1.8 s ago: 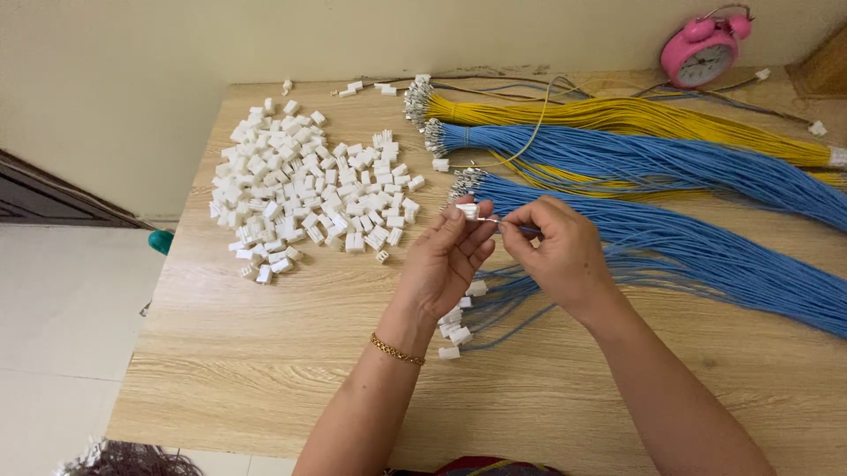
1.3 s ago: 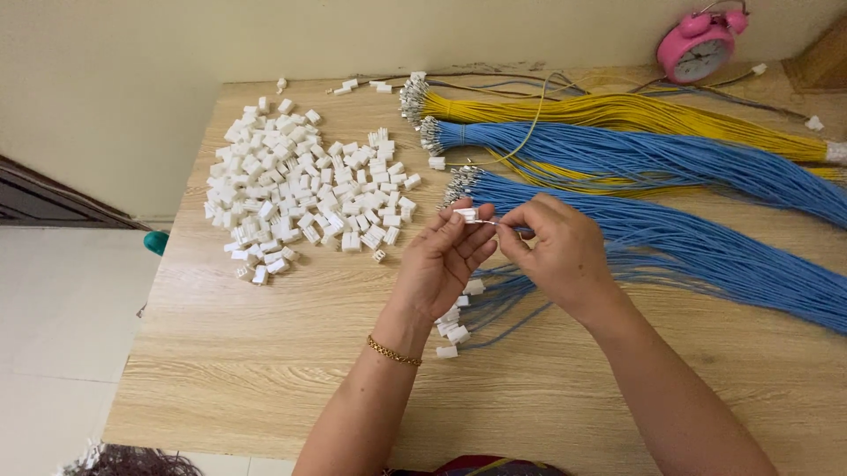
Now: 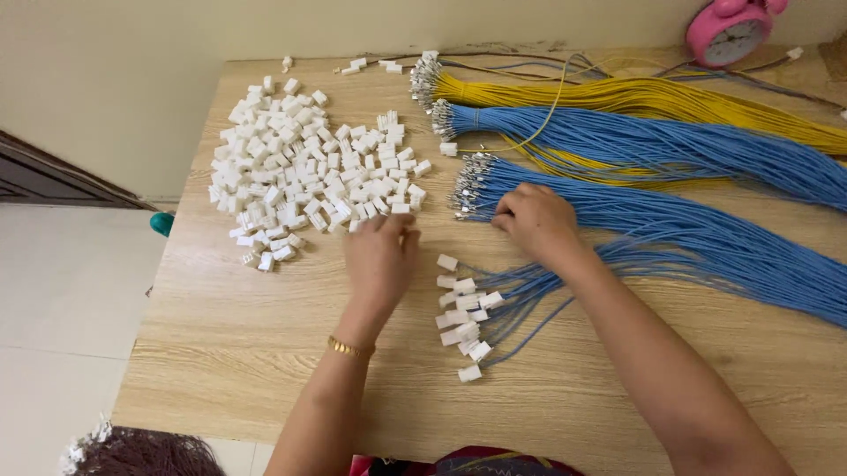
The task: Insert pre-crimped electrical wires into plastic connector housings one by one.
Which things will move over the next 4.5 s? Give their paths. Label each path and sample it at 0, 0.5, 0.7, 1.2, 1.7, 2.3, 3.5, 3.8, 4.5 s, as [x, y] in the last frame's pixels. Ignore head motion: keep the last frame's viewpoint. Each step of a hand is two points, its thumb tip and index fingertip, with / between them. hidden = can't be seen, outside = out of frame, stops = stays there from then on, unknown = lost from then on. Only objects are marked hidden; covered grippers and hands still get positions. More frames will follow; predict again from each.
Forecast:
white plastic connector housing: hidden hidden hidden [462, 200] [476, 205] [482, 213] stops
blue crimped wire: hidden [513, 199] [509, 203] [512, 207] [510, 210] [515, 208] [511, 213] [507, 217] [502, 226]
left hand: [419, 236]/[414, 226] [424, 207]/[416, 198] [422, 206]/[418, 199] [450, 204]/[457, 188] [460, 206]/[471, 193] [476, 218]/[483, 202] [480, 224]/[487, 197] [471, 212]/[486, 198] [481, 222]/[490, 202]
right hand: [494, 223]/[502, 218] [517, 204]/[519, 196] [513, 214]/[515, 208] [518, 214]/[520, 211] [516, 215]/[518, 213] [519, 211]/[524, 213] [516, 216]/[522, 215] [515, 219]/[520, 221] [504, 231]/[511, 229]

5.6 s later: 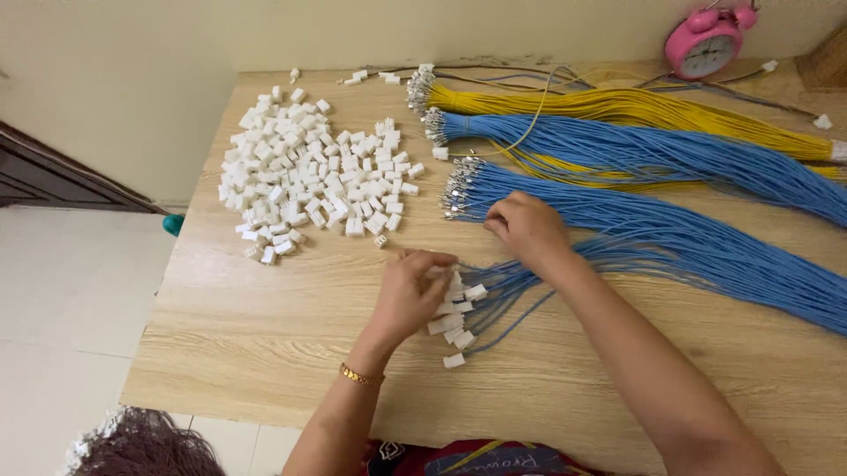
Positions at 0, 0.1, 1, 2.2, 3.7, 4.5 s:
white plastic connector housing: hidden hidden [427, 207] [471, 199] [466, 269] [463, 273]
blue crimped wire: hidden hidden [521, 187] [499, 209] [490, 269] [486, 272]
left hand: [448, 274]/[455, 261] [431, 257]/[434, 244] [437, 218]/[428, 194] [460, 200]/[465, 188] [459, 268]/[457, 254] [416, 224]/[413, 211]
right hand: [486, 224]/[493, 222] [489, 222]/[496, 218] [527, 193]/[527, 191] [500, 213]/[509, 214] [484, 232]/[494, 226] [498, 219]/[500, 215]

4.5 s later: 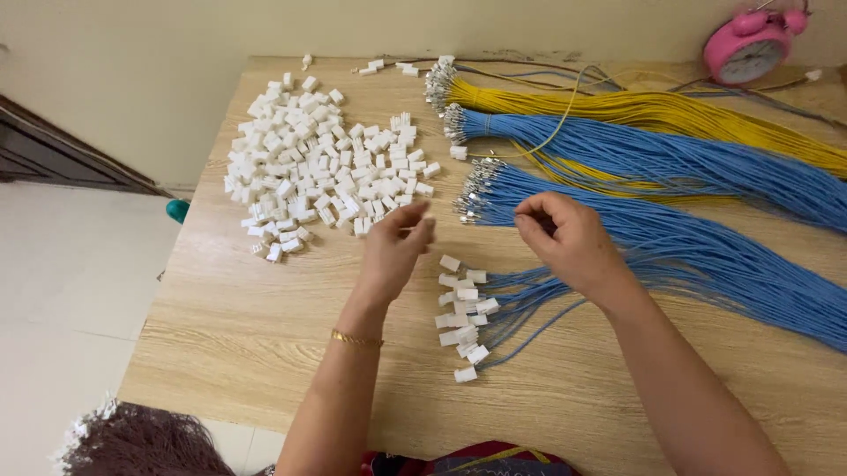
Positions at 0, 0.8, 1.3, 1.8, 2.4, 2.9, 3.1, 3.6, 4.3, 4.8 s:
white plastic connector housing: hidden [476, 207] [477, 209] [482, 211] [486, 213] [489, 227] [472, 255] hidden hidden hidden
white plastic connector housing: hidden hidden hidden hidden hidden hidden hidden hidden [457, 192] [481, 200]
blue crimped wire: [515, 213] [510, 214] [514, 209] [512, 218] [507, 222] [501, 233] [492, 259] hidden hidden hidden
blue crimped wire: hidden hidden hidden hidden hidden hidden hidden hidden [512, 195] [507, 212]
left hand: [431, 222]/[428, 209] [462, 201]/[473, 188] [470, 213]/[478, 197] [468, 207]/[484, 195] [470, 205]/[483, 201] [478, 219]/[486, 216] [456, 220]/[458, 209] [426, 193]/[425, 180] [453, 194]/[455, 180] [465, 194]/[478, 185]
right hand: [518, 222]/[520, 218] [514, 221]/[515, 217] [521, 217]/[523, 211] [517, 222]/[521, 220] [506, 231]/[513, 223] [498, 239]/[506, 235] [489, 265]/[489, 257] [499, 231]/[505, 225] [518, 205]/[516, 196] [512, 218]/[519, 213]

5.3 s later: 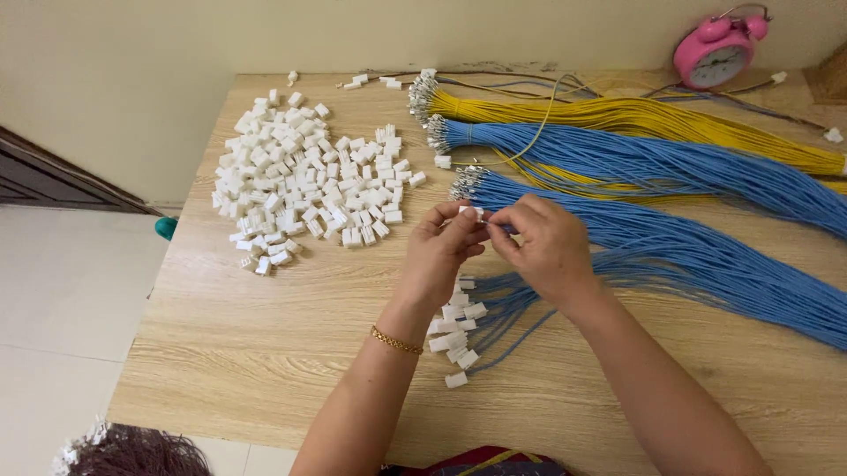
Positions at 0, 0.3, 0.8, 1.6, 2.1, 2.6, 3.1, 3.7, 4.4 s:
white plastic connector housing: [471, 213] [467, 220] [453, 268] [451, 264] [451, 264] hidden hidden hidden hidden
white plastic connector housing: hidden hidden hidden hidden [422, 220] [462, 224] [460, 223] [467, 223] [450, 270]
blue crimped wire: [487, 222] [482, 227] [484, 272] [482, 269] [482, 269] hidden hidden hidden hidden
blue crimped wire: hidden hidden hidden [487, 206] [492, 215] [495, 220] [493, 223] [489, 227] [480, 268]
left hand: [463, 209]/[467, 205] [466, 220]/[466, 217] [455, 269]/[444, 262] [399, 220]/[400, 205] [416, 227]/[424, 212] [474, 237]/[472, 212] [474, 234]/[472, 207] [474, 233]/[475, 209] [449, 276]/[453, 258]
right hand: [490, 227]/[497, 223] [482, 231]/[489, 230] [492, 225]/[498, 218] [488, 208]/[498, 206] [496, 223]/[500, 217] [502, 225]/[506, 221] [498, 227]/[504, 226] [490, 231]/[497, 228] [483, 234]/[487, 228]

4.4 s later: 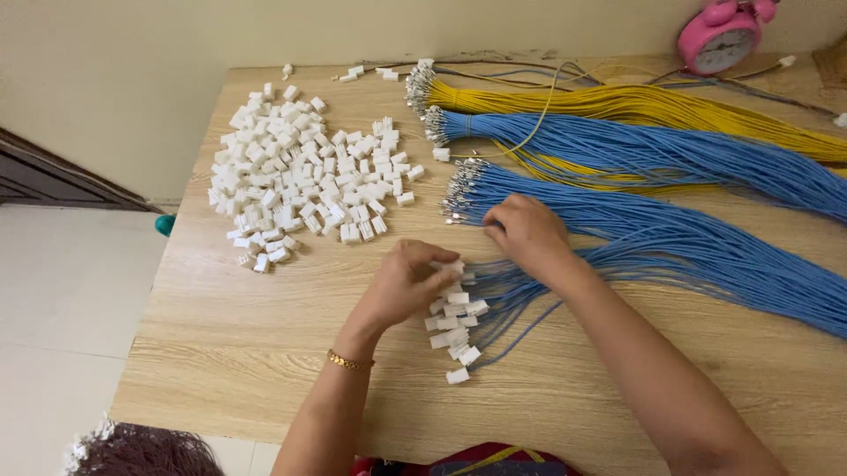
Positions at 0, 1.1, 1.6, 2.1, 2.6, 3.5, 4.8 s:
white plastic connector housing: hidden [459, 207] [470, 209] [475, 213] [470, 217] [475, 221] [453, 252]
blue crimped wire: hidden [506, 204] [504, 213] [498, 219] [489, 222] [488, 227] [481, 260]
left hand: [452, 274]/[456, 255] [462, 219]/[461, 198] [473, 220]/[473, 196] [480, 223]/[481, 203] [476, 225]/[476, 206] [479, 230]/[479, 213] [415, 192]/[403, 189]
right hand: [486, 231]/[490, 226] [510, 209]/[513, 205] [506, 218]/[514, 214] [499, 224]/[509, 222] [492, 225]/[498, 224] [489, 228]/[495, 225] [491, 235]/[495, 237]

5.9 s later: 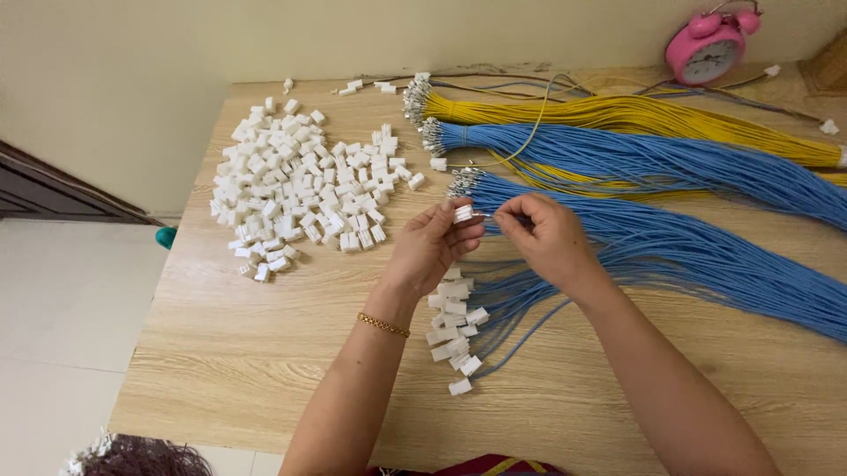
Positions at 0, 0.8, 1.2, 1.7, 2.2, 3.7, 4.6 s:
white plastic connector housing: [463, 213] [473, 220] [470, 228] [443, 256] [443, 256] hidden hidden
white plastic connector housing: [416, 181] [416, 181] [416, 181] [422, 182] [428, 182] [467, 224] [442, 260]
blue crimped wire: [492, 216] [486, 224] [482, 232] [473, 264] [473, 264] hidden hidden
blue crimped wire: hidden hidden hidden hidden [481, 215] [490, 226] [474, 269]
left hand: [443, 202]/[468, 201] [460, 207]/[476, 211] [459, 214]/[474, 218] [411, 189]/[404, 164] [425, 189]/[422, 175] [467, 229]/[475, 210] [391, 183]/[394, 171]
right hand: [498, 219]/[501, 218] [487, 228]/[494, 226] [480, 234]/[487, 233] [474, 245]/[478, 239] [482, 225]/[487, 224] [492, 230]/[498, 228] [475, 241]/[480, 234]

